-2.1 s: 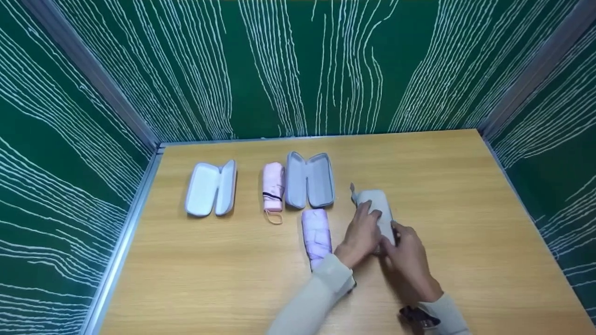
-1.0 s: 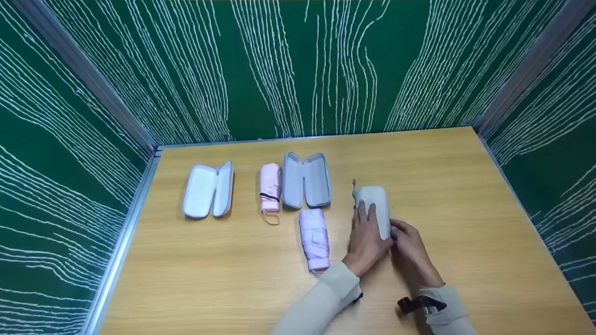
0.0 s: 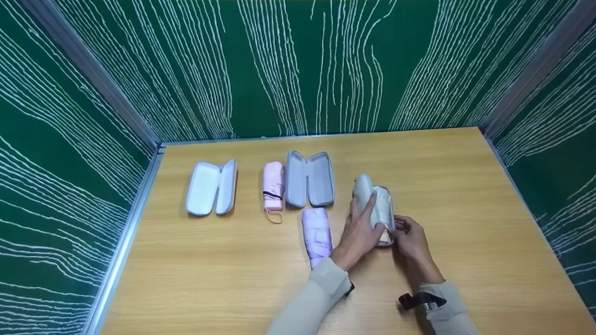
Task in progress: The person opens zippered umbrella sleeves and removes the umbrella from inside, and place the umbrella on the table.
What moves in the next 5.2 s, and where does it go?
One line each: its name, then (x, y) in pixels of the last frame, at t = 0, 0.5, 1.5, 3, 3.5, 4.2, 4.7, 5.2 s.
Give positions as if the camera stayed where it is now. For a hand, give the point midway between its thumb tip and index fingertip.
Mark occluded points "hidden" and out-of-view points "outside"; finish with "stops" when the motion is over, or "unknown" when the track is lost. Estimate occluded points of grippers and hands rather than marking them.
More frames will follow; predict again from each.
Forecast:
left hand: (389, 206) (382, 207) (360, 208) stops
right hand: (404, 222) (406, 221) (409, 220) (388, 210) (388, 212) (387, 212) (390, 210) (394, 203)

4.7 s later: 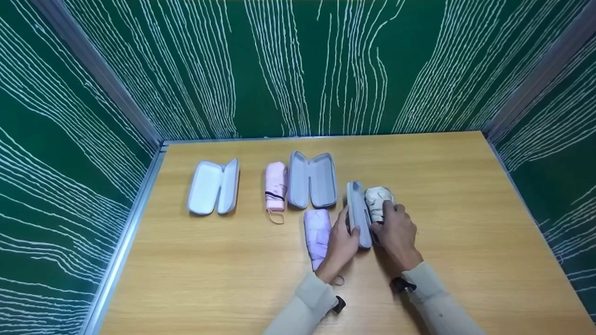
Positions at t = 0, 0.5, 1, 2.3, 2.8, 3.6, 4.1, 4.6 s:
pale grey-green zippered umbrella case: (370, 215) (369, 213) (372, 210) (373, 197) (375, 192) (377, 189) stops
cream folded umbrella: (382, 213) (383, 208) (395, 198) (424, 191) (424, 194) (424, 191) stops
left hand: (364, 213) (364, 212) (363, 205) (363, 190) (365, 186) (367, 183) stops
right hand: (392, 213) (396, 206) (408, 199) (436, 190) (436, 191) (432, 187) (434, 183) (434, 181)

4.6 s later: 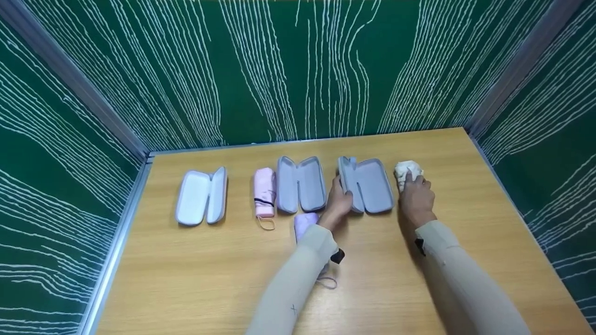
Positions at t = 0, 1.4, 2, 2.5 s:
left hand: (356, 180) (356, 181) (347, 188) unknown

